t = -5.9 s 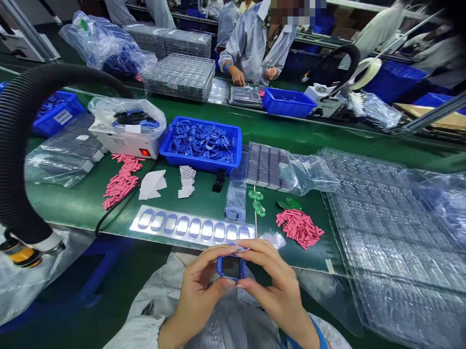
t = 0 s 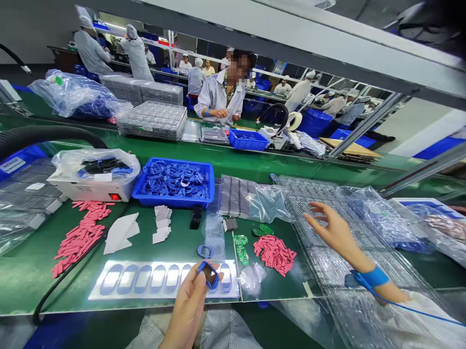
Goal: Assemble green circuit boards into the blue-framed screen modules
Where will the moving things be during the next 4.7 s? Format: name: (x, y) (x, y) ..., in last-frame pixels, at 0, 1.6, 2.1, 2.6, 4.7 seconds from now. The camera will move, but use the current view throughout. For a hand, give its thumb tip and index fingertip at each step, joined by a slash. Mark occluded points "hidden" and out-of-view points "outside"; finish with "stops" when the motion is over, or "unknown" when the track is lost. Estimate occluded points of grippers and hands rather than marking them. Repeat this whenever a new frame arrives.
clear plastic bag of stacked panels: (253, 201) (248, 199) (255, 201) (265, 204) (262, 200)
right hand: (305, 214)/(307, 199) (256, 184)/(256, 181) (268, 184)/(270, 181) (316, 207)/(314, 206) (264, 193)/(265, 188)

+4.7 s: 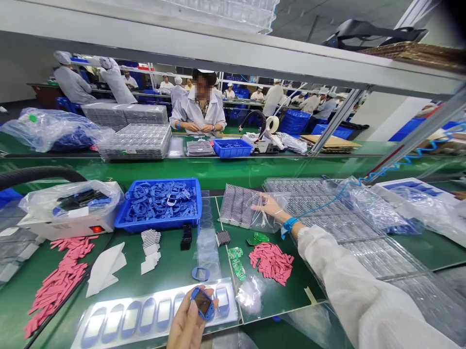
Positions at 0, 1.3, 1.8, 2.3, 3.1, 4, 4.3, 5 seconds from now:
clear plastic bag of stacked panels: (251, 208) (255, 200) stops
small stack of black-edged white panels: (223, 238) (223, 238) (223, 238) (223, 238) (223, 238) (223, 238) (219, 240) (213, 244)
stack of black-edged white panels: (258, 201) (295, 178) (235, 235) (227, 240) (230, 236) (233, 238) (232, 240) (224, 240)
right hand: (254, 200)/(254, 195) (287, 177)/(289, 172) (241, 238)/(236, 240) (239, 233)/(229, 234) (232, 249)/(227, 222) (234, 252)/(229, 223) (230, 249)/(225, 232) (205, 258)/(201, 242)

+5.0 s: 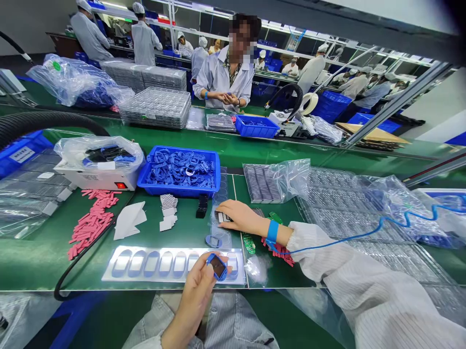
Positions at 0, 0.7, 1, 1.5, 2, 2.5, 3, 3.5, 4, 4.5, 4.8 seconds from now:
blue-framed screen module: (216, 267) (216, 265) (216, 265) (217, 265) (211, 276) (200, 310) (195, 314) (215, 325) (224, 345) (227, 347) (228, 326)
small stack of black-edged white panels: (224, 216) (227, 213) (229, 214) (237, 212) (239, 213) (238, 211) (238, 207) (243, 215) stops
stack of black-edged white panels: (241, 213) (232, 211) (235, 212) (244, 214) (249, 216) (244, 212) (246, 208) (258, 216) stops
white backlight panel: hidden hidden hidden hidden hidden hidden hidden (232, 293) (232, 309) (235, 307) (257, 275)
left hand: (210, 262)/(218, 254) (212, 262)/(219, 255) (212, 261)/(220, 255) (212, 261)/(220, 255) (202, 270)/(215, 261) (190, 306)/(207, 292) (185, 307)/(203, 293) (206, 321)/(228, 296) (216, 334)/(237, 322) (217, 337)/(235, 324) (218, 315)/(235, 300)
right hand: (219, 226)/(215, 212) (224, 224)/(222, 211) (228, 220)/(223, 210) (237, 218)/(231, 209) (240, 225)/(234, 213) (233, 220)/(233, 205) (232, 214)/(232, 204) (223, 297)/(212, 283) (231, 331)/(212, 301) (254, 316)/(251, 323) (268, 286)/(267, 286)

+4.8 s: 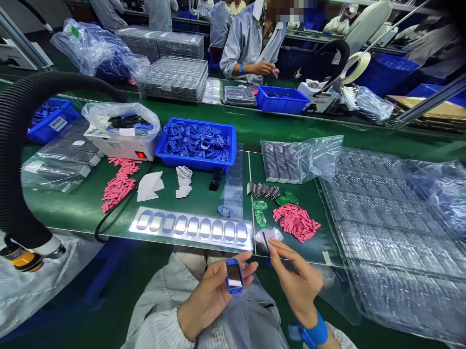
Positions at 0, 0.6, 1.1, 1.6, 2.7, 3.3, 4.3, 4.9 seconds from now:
blue-framed screen module: (234, 276) (235, 280) (197, 283) outside (49, 313) (66, 303) (134, 309) (171, 299)
white backlight panel: (266, 242) (245, 262) (215, 263) (118, 285) (81, 268) (78, 266) (194, 272) (197, 299)
left hand: (226, 266)/(242, 258) (230, 271)/(245, 266) (185, 273)/(209, 271) outside/(51, 334) (52, 300)/(59, 299) (71, 290)/(74, 288) (111, 316)/(146, 281) (158, 315)/(174, 273)
right hand: (276, 253)/(275, 252) (259, 265)/(258, 269) (253, 267)/(245, 269) (116, 283)/(107, 284) (84, 266)/(78, 268) (78, 265)/(76, 266) (201, 273)/(185, 270) (202, 314)/(197, 298)

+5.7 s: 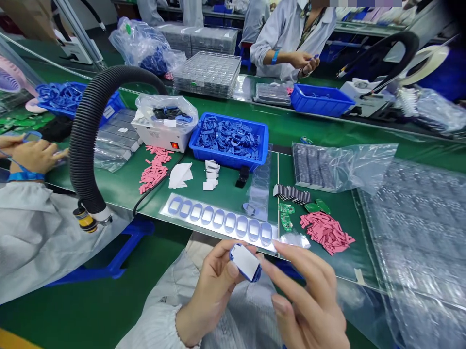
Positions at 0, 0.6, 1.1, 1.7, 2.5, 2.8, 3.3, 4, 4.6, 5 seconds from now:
blue-framed screen module: (245, 263) (247, 270) (248, 273) (250, 263) (250, 261) (247, 259) (248, 264) (237, 269) (230, 257) (225, 239)
white backlight panel: (245, 262) (246, 269) (247, 272) (250, 261) (249, 259) (247, 257) (247, 263) (235, 265) hidden hidden
clear film strip with a blue lens cover: (258, 191) (258, 191) (258, 191) (258, 191) (258, 191) (258, 191) (258, 191) (258, 191) (258, 191) (258, 209)
left hand: (239, 264)/(246, 247) (239, 264)/(246, 253) (240, 264)/(247, 255) (245, 256)/(254, 246) (242, 257)/(251, 243) (239, 258)/(247, 241) (238, 271)/(243, 244) (232, 284)/(250, 273) (226, 262)/(232, 251) (222, 235)/(230, 229)
right hand: (269, 288)/(254, 261) (313, 222)/(313, 224) (311, 218)/(310, 221) (282, 270)/(268, 271) (282, 305)/(264, 289) (267, 285)/(273, 258) (255, 285)/(259, 254) (241, 274)/(243, 261) (244, 255)/(247, 233) (255, 275)/(246, 271)

